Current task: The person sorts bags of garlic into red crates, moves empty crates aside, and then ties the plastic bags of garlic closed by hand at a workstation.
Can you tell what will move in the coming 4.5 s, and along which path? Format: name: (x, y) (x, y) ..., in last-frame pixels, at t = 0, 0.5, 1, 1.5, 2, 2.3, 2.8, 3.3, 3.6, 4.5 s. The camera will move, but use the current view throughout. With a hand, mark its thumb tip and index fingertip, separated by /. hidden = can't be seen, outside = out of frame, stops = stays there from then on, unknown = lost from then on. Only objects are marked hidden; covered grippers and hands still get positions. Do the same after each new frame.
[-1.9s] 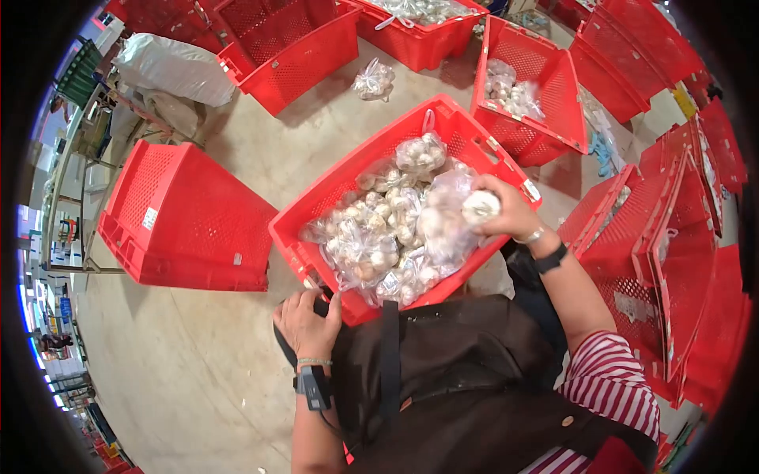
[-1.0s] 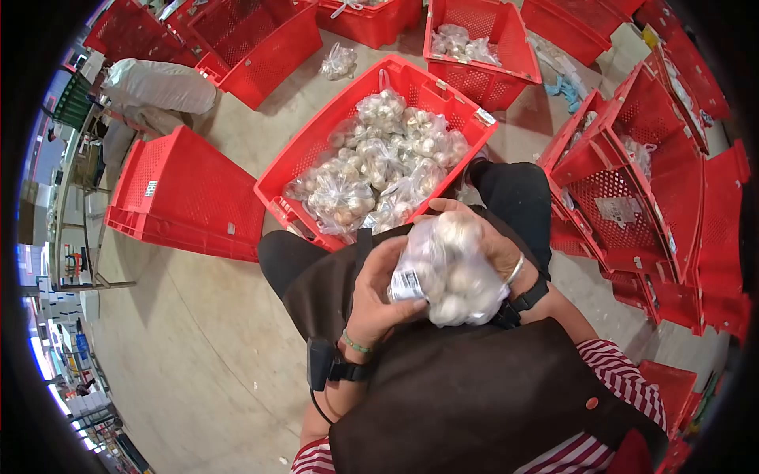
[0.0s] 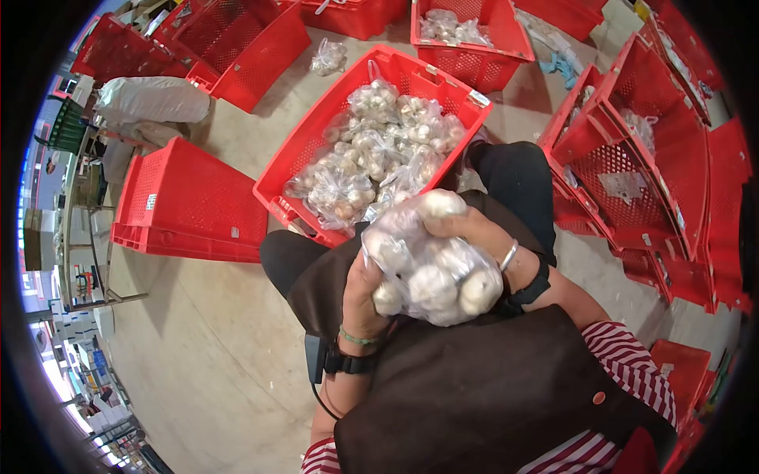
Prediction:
clear plastic bag of garlic: (431, 260) (419, 245) (405, 240) (410, 235) (418, 217) (410, 226) (321, 291) (316, 309) (318, 309) (316, 317)
left hand: (373, 263)/(390, 229) (353, 263)/(381, 234) (366, 255)/(382, 230) (386, 249)/(365, 218) (413, 261)/(396, 227) (398, 277)/(394, 244) (333, 349)/(306, 310) (331, 344)/(313, 328) (334, 344)/(316, 328) (352, 351)/(312, 337)
right hand: (429, 226)/(411, 211) (436, 212)/(421, 186) (446, 190)/(418, 199) (442, 198)/(418, 204) (446, 252)/(428, 195) (453, 248)/(425, 201) (347, 324)/(328, 278) (338, 322)/(329, 298) (339, 319)/(329, 300) (343, 355)/(326, 317)

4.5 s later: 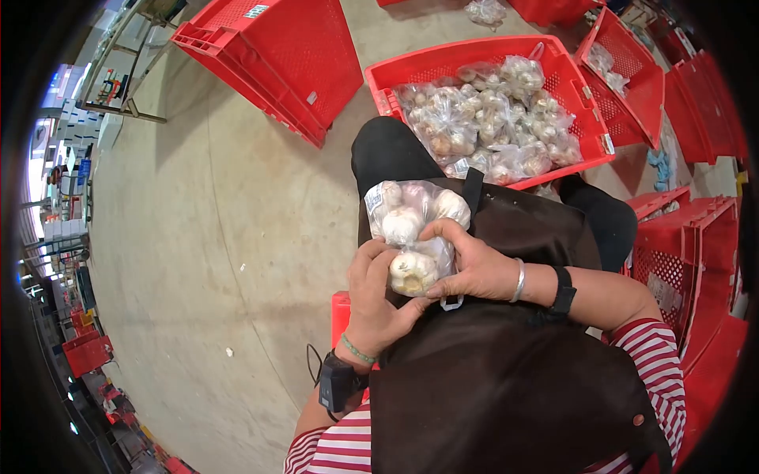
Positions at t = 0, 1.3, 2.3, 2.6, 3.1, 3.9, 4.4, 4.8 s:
clear plastic bag of garlic: (415, 235) (421, 227) (507, 206) (507, 224) (436, 262) (428, 252) (428, 250) (432, 259)
left hand: (430, 294)/(400, 255) (412, 268)/(407, 248) (479, 259)/(465, 212) (494, 283)/(466, 226) (404, 282)/(408, 240) (417, 286)/(415, 246) (410, 288)/(407, 241) (406, 293)/(410, 248)
right hand: (428, 295)/(421, 240) (432, 286)/(420, 231) (515, 252)/(497, 213) (510, 269)/(487, 227) (447, 259)/(436, 229) (430, 283)/(420, 238) (420, 288)/(413, 238) (432, 278)/(418, 246)

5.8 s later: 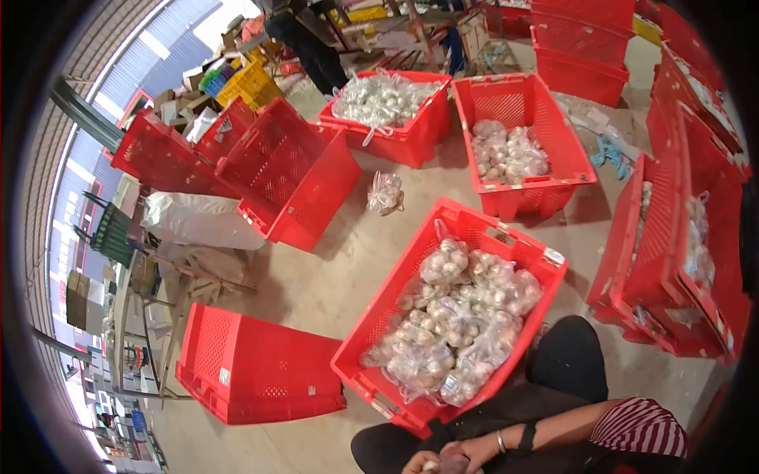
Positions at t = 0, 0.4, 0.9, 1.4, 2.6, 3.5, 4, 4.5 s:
clear plastic bag of garlic: (446, 465) (437, 458) (684, 308) hidden outside outside outside outside
left hand: (436, 466)/(438, 462) (418, 452)/(417, 455) (669, 346)/(664, 309) unknown
right hand: outside/(441, 468) outside/(438, 468) (669, 216)/(667, 191) (658, 299)/(653, 269) outside outside outside outside

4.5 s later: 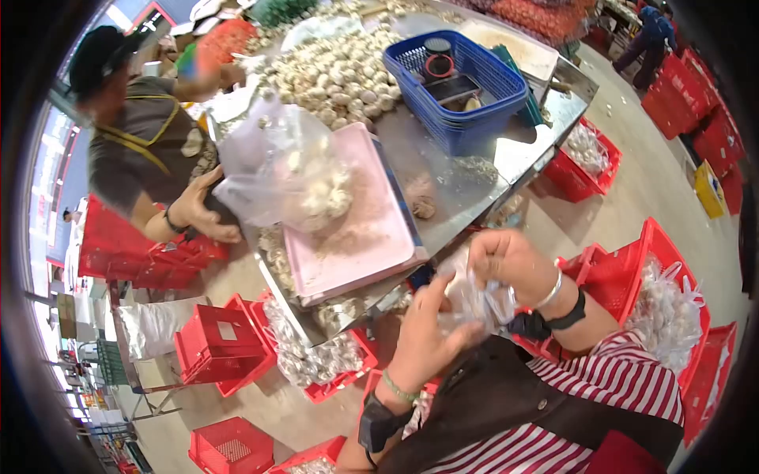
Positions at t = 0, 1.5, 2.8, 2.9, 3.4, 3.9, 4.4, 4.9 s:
clear plastic bag of garlic: (477, 296) (469, 156) (465, 182) (463, 174) stops
left hand: (470, 322)/(452, 275) (479, 191)/(463, 174) (469, 198)/(461, 191) (468, 198)/(461, 191) (467, 198)/(461, 192) (466, 196)/(463, 187) stops
right hand: (474, 260)/(476, 269) (498, 177)/(495, 173) (524, 205)/(518, 202) (502, 175)/(498, 171) (480, 181)/(469, 176) (477, 177)/(473, 181) (488, 161)/(481, 153) (483, 183)/(482, 179)

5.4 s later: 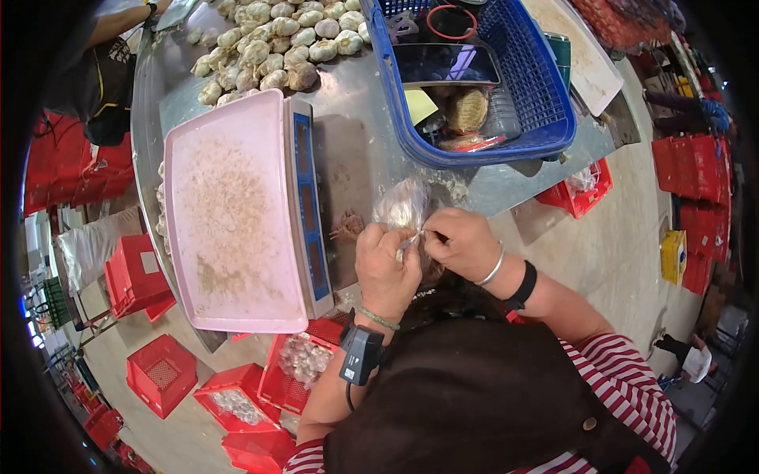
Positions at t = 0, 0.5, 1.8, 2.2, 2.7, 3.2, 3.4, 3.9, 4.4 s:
left hand: (411, 244)/(409, 234) (408, 247)/(411, 232) (390, 236)/(392, 235) (397, 239)/(397, 234) (395, 233)/(402, 222) (402, 235)/(403, 224) stops
right hand: (430, 239)/(430, 238) (441, 244)/(434, 221) (418, 246)/(414, 229) (417, 232)/(413, 223) (411, 216)/(410, 219) (414, 209)/(413, 215) (442, 236)/(445, 224) (426, 233)/(423, 225) (422, 233)/(425, 227)

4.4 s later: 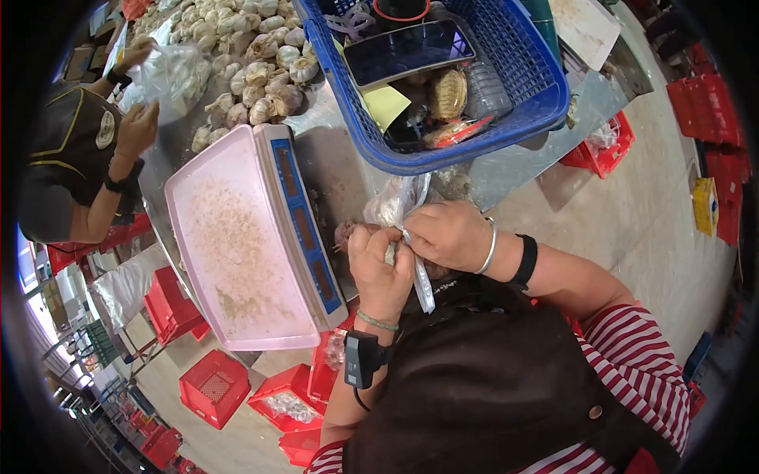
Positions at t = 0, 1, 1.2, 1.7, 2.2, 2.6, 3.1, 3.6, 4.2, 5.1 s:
clear plastic bag of garlic: (406, 223) (405, 225) (404, 226) (405, 226) (409, 226) (408, 231) (419, 232) (423, 234) (427, 234) (401, 216)
left hand: (398, 243)/(396, 236) (401, 240)/(398, 235) (400, 243)/(397, 231) (395, 241)/(396, 231) (395, 247)/(391, 238) (397, 250)/(395, 242) (415, 255)/(407, 245) (414, 243)/(401, 242) (414, 247)/(415, 228) (411, 242)/(421, 215)
right hand: (416, 239)/(418, 232) (417, 237)/(416, 228) (415, 239)/(416, 231) (415, 237)/(415, 228) (416, 240)/(413, 232) (417, 220)/(413, 208) (454, 276)/(456, 276) (475, 295)/(473, 256) (481, 261)/(477, 264) (427, 230)/(422, 224)

